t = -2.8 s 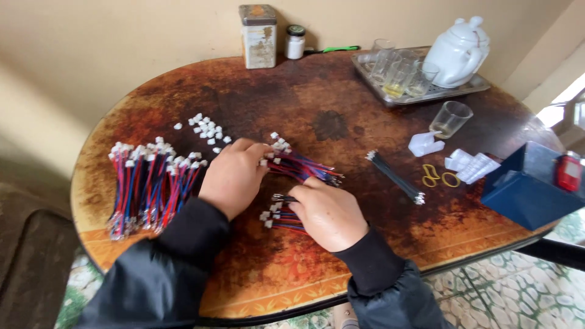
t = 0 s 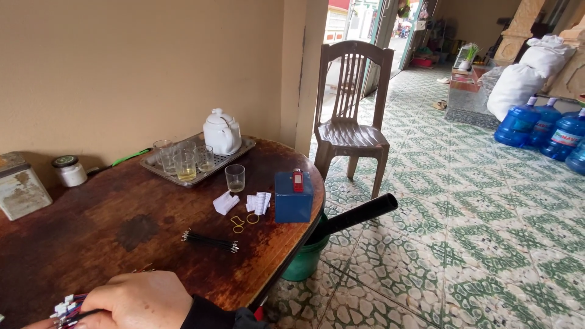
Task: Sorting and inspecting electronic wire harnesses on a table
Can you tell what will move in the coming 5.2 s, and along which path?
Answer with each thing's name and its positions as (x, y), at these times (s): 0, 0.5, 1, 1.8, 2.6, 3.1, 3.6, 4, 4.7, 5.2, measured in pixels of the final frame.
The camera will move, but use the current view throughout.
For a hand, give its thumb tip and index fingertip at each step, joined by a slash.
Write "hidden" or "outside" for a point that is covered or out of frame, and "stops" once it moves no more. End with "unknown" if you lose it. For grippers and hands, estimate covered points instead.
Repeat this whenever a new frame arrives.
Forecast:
small bunch of black wires: (84, 314) (75, 315) (72, 318) (119, 285) (96, 307) (87, 317) (106, 304) (122, 278) (98, 306) (98, 311)
red and blue wire harness with white connector: hidden hidden outside (97, 308) outside outside (93, 327) (117, 326) hidden hidden
red and blue wire harness with white connector: hidden hidden hidden hidden hidden hidden hidden (102, 308) (71, 324) (73, 328)
right hand: (79, 320)/(79, 312) (71, 319)/(71, 312) (74, 321)/(82, 314) (111, 295)/(114, 290) (77, 321)/(85, 314) (74, 326)/(75, 322) (104, 315)/(118, 316) (118, 288)/(131, 298) (87, 314)/(88, 320) (86, 322)/(85, 328)

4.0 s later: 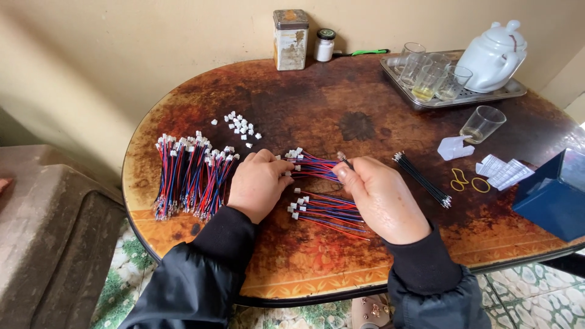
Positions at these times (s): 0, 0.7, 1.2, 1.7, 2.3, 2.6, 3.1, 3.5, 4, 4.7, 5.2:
small bunch of black wires: (347, 163) (328, 174) (324, 178) (334, 176) (329, 178) (329, 179) (329, 179) (327, 182) (331, 181) (337, 163) (341, 165)
red and blue wire harness with white connector: (313, 174) (308, 175) (307, 179) (307, 176) (308, 183) (309, 183) (310, 184) (309, 187) (316, 196) (329, 199) (329, 199)
left hand: (288, 179)/(291, 170) (302, 179)/(306, 171) (303, 177)/(308, 178) (296, 178)/(302, 169) (301, 182)/(302, 166) (302, 184)/(303, 168) (302, 184)/(302, 168) (307, 188)/(307, 172) (267, 159)/(275, 151) (281, 156)/(283, 153) (290, 159)/(298, 155)
right hand: (342, 170)/(344, 184) (321, 175)/(316, 180) (315, 180)/(311, 184) (319, 179)/(318, 176) (319, 180)/(320, 180) (318, 180)/(320, 182) (320, 180)/(320, 179) (317, 184)/(317, 181) (329, 187)/(336, 196) (338, 168)/(337, 172) (339, 169)/(335, 174)

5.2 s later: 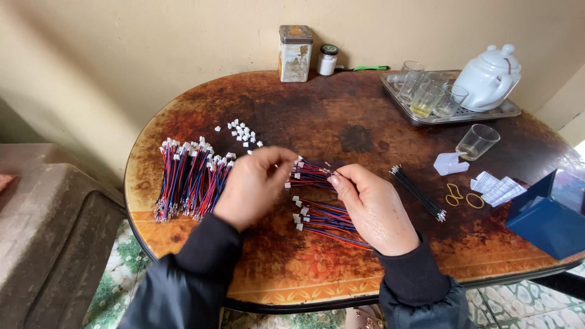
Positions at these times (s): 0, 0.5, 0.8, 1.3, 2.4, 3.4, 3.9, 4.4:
small bunch of black wires: (337, 174) (328, 182) (334, 182) (334, 181) (327, 182) (346, 166) (417, 152) (479, 154)
red and blue wire harness with white connector: (313, 168) (313, 182) (316, 193) (312, 185) (312, 185) (326, 206) hidden hidden
red and blue wire harness with white connector: hidden hidden hidden hidden hidden (307, 172) (355, 184) (354, 209)
left hand: (288, 166)/(297, 163) (307, 179)/(312, 181) (306, 180)/(310, 182) (300, 176)/(306, 175) (304, 180)/(308, 178) (274, 166)/(279, 163) (321, 200)/(327, 195) (315, 208)/(318, 202)
right hand: (335, 177)/(331, 182) (320, 184)/(317, 185) (319, 180)/(316, 185) (318, 179)/(317, 183) (316, 180)/(316, 182) (335, 166)/(331, 169) (401, 149)/(384, 140) (457, 147)/(441, 135)

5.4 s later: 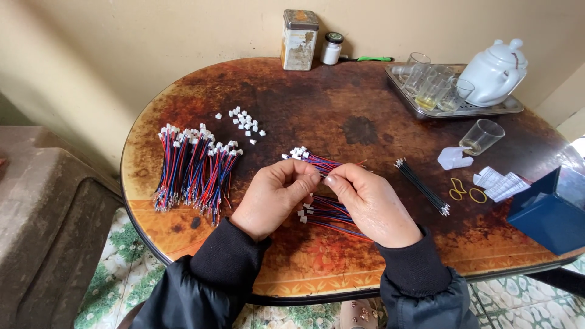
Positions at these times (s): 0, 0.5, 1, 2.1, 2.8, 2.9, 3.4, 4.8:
small bunch of black wires: (331, 177) (350, 174) (351, 172) (345, 179) (344, 178) (344, 179) (337, 178) (335, 169)
red and blue wire harness with white connector: (322, 180) (324, 177) (326, 179) (320, 179) (322, 179) (322, 179) (321, 182) (327, 197)
left hand: (317, 175)/(319, 176) (314, 176)/(320, 177) (311, 174)/(322, 175) (309, 173)/(316, 170) (311, 173)/(316, 171) (311, 173)/(316, 171) (315, 175)/(319, 175) (279, 170)/(282, 165)
right hand: (331, 175)/(326, 183) (334, 175)/(333, 176) (339, 171)/(338, 169) (332, 177)/(331, 182) (335, 178)/(335, 183) (334, 178)/(335, 184) (329, 180)/(330, 182) (334, 171)/(330, 175)

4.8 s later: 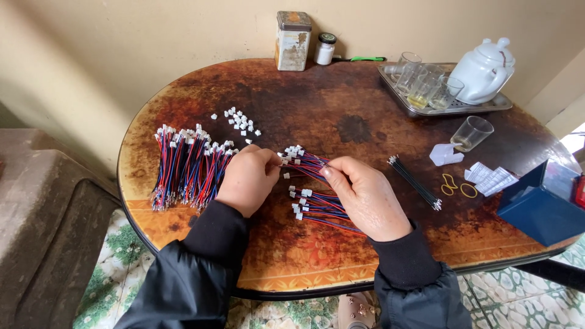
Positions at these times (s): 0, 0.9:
small bunch of black wires: (329, 167) (315, 170)
left hand: (275, 169)/(278, 164) (303, 170)/(302, 169)
right hand: (328, 169)/(325, 173) (312, 174)/(309, 177)

